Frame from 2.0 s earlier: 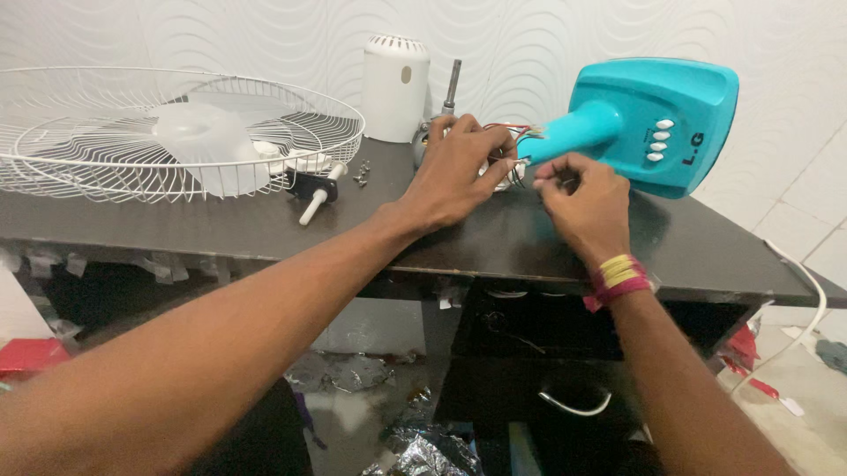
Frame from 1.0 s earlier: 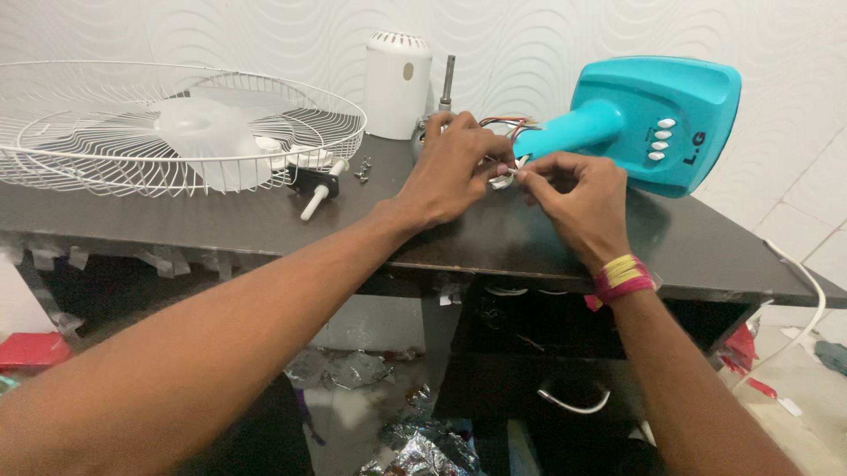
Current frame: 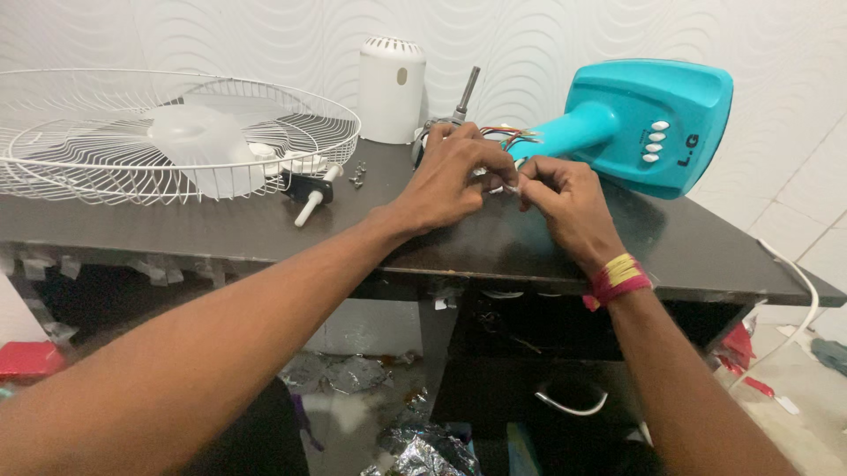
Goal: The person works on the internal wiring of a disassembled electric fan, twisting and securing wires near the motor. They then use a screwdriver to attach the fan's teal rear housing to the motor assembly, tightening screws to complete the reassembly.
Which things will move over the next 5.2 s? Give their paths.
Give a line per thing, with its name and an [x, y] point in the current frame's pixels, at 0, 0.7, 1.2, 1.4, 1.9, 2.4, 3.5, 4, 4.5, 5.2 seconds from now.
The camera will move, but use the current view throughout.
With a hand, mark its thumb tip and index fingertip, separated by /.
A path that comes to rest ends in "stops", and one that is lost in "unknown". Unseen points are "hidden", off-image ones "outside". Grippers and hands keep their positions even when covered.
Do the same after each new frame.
small whitish wire sleeve: [511, 189] [516, 191] [526, 190] [532, 190] [553, 172] hidden [530, 231] stops
left hand: [500, 188]/[510, 185] [498, 187]/[513, 184] [488, 185]/[521, 190] [494, 184]/[528, 186] [492, 171]/[520, 151] [502, 164]/[503, 148] [505, 174]/[501, 171] [504, 166]/[507, 152] [502, 167]/[501, 157] [507, 167]/[507, 153]
right hand: [522, 181]/[525, 201] [526, 182]/[526, 200] [536, 180]/[533, 197] [542, 178]/[538, 197] [579, 158]/[564, 183] [514, 206]/[527, 204] [517, 169]/[518, 176] [524, 170]/[526, 172] [517, 171]/[520, 171] [517, 177]/[522, 171]

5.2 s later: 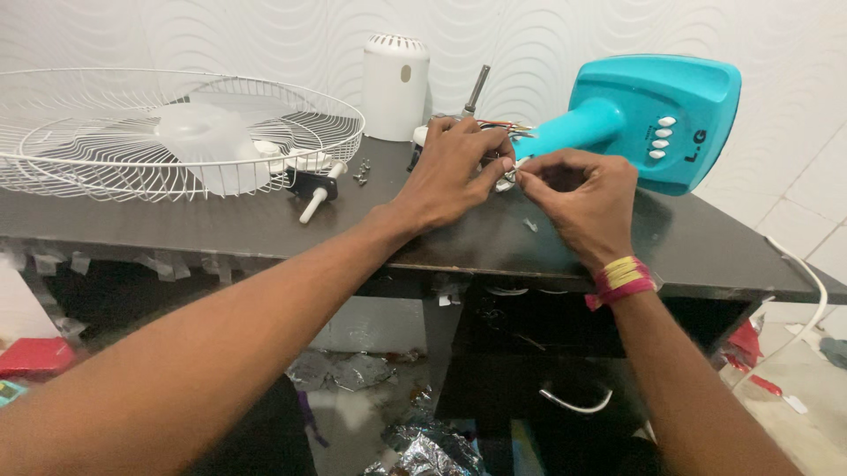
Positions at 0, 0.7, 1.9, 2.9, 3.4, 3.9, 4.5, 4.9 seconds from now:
right hand: [521, 174]/[526, 168] [519, 166]/[516, 178] [515, 174]/[516, 178] [515, 170]/[512, 167] [522, 177]/[519, 170] [519, 179]/[522, 171] [508, 181]/[506, 183] [501, 200]/[502, 196]

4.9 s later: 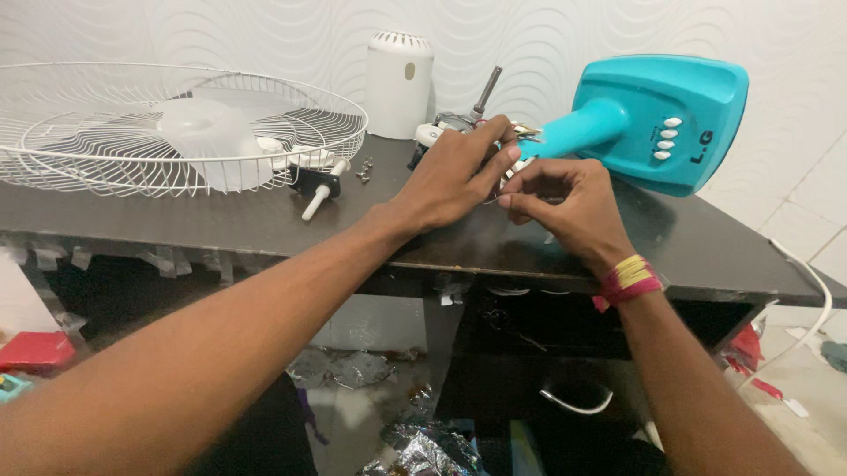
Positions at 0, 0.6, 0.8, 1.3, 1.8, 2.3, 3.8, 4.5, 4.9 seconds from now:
small whitish wire sleeve: hidden hidden hidden hidden hidden [521, 156] hidden [509, 224] [509, 224]
left hand: [514, 152]/[507, 151] [509, 167]/[518, 131] [515, 164]/[511, 123] [518, 169]/[524, 132] [507, 162]/[490, 151] [507, 159]/[507, 153] [511, 153]/[508, 146] [512, 150]/[511, 140] [516, 162]/[513, 156]
right hand: [505, 200]/[506, 195] [543, 150]/[543, 136] [541, 151]/[545, 132] [524, 159]/[531, 153] [538, 156]/[543, 143] [527, 160]/[537, 163] [534, 169]/[550, 176] [516, 167]/[529, 147] [525, 161]/[526, 162]

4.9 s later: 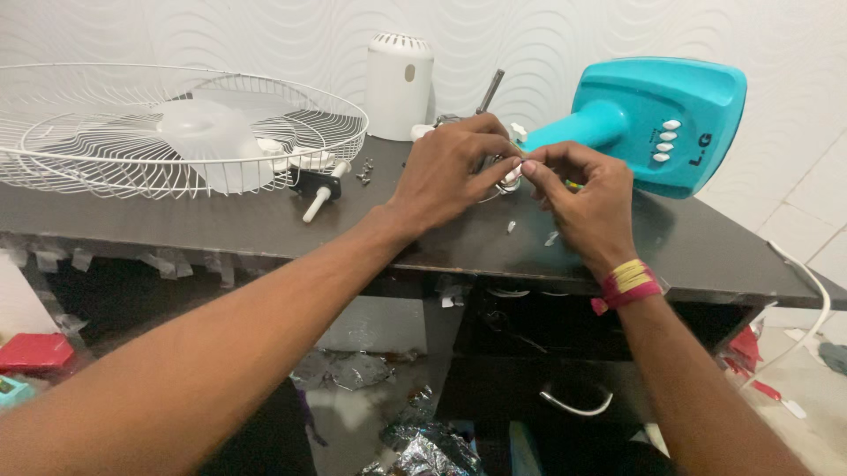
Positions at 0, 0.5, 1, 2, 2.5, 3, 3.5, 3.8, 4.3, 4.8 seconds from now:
bundle of thin coloured wires: [516, 156] [516, 156] [507, 155] [508, 155] [509, 149] [503, 148] [505, 150] [509, 152] [506, 153] [497, 151]
small whitish wire sleeve: [552, 238] [552, 238] [524, 223] [558, 279] hidden hidden hidden hidden hidden hidden
small whitish wire sleeve: [511, 226] [511, 226] [513, 226] [545, 303] hidden hidden hidden hidden hidden hidden
left hand: [518, 164]/[515, 158] [519, 166]/[516, 158] [510, 148]/[507, 144] [511, 143]/[508, 139] [513, 145]/[510, 142] [507, 136]/[503, 130] [509, 138]/[499, 138] [513, 142]/[501, 137] [501, 136]/[501, 139] [490, 124]/[487, 128]
right hand: [527, 164]/[528, 164] [527, 167]/[527, 171] [545, 222]/[512, 215] [575, 245]/[552, 258] [520, 128]/[524, 113] [515, 139]/[510, 131] [519, 139]/[511, 147] [532, 146]/[519, 159] [522, 146]/[507, 157] [528, 151]/[524, 170]

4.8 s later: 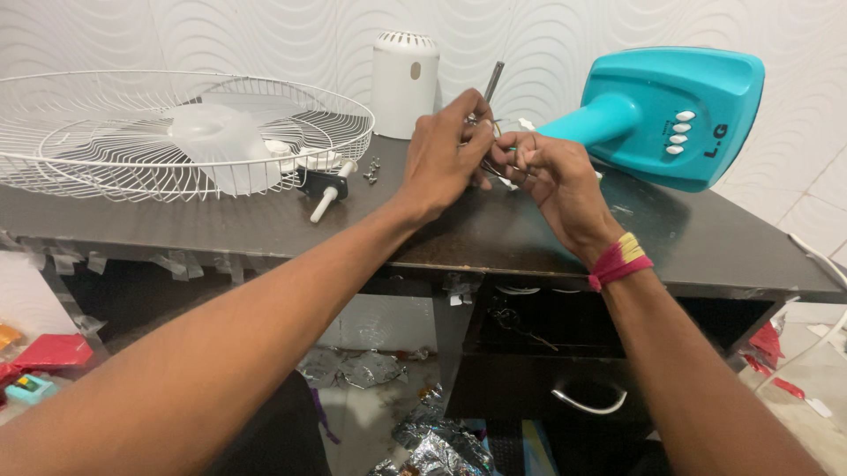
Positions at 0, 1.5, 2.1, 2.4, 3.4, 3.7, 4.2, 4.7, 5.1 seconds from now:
small whitish wire sleeve: hidden hidden hidden hidden hidden hidden hidden [518, 142] [521, 194]
left hand: [493, 121]/[491, 126] [525, 164]/[511, 155] [477, 130]/[488, 95] [493, 140]/[489, 109] [494, 140]/[493, 133] [508, 136]/[504, 137] [506, 160]/[506, 156] [517, 151]/[510, 142] [512, 161]/[512, 131]
right hand: [533, 148]/[528, 167] [551, 115]/[520, 124] [632, 101]/[557, 121] [614, 107]/[597, 118] [537, 146]/[517, 135] [532, 139]/[528, 135] [526, 143]/[550, 99] [522, 137]/[526, 134] [554, 158]/[537, 180]

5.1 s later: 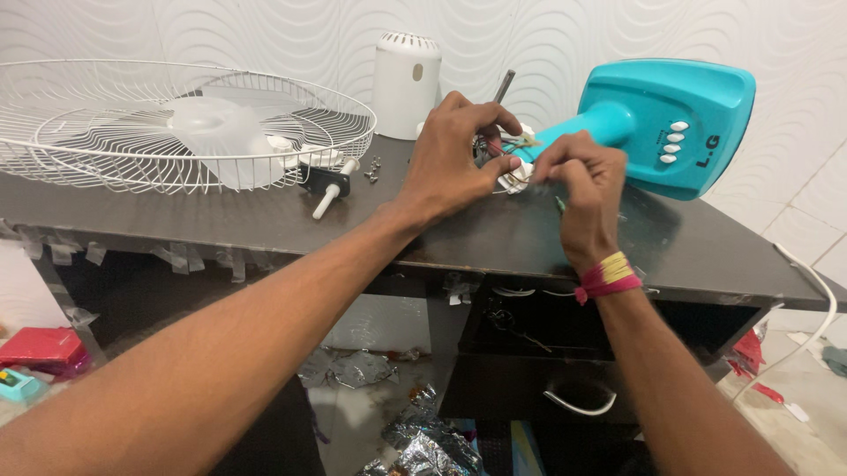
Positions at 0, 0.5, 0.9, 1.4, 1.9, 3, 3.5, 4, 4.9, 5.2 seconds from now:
small whitish wire sleeve: [523, 197] [525, 257] stops
left hand: [514, 164]/[515, 135] [506, 143]/[510, 115] [503, 145]/[510, 126] [510, 155]/[516, 147] [512, 146]/[518, 145] [506, 153]/[501, 138] [511, 139]/[511, 128] [507, 160]/[510, 128] [514, 155]/[509, 153] [514, 157]/[512, 152]
right hand: [556, 162]/[538, 183] [515, 153]/[523, 149] [532, 159]/[525, 166] [549, 162]/[540, 178] [552, 165]/[538, 173] [518, 173]/[541, 155] [538, 140]/[531, 142] [544, 140]/[537, 145] [529, 148]/[528, 151] [530, 152]/[522, 157]

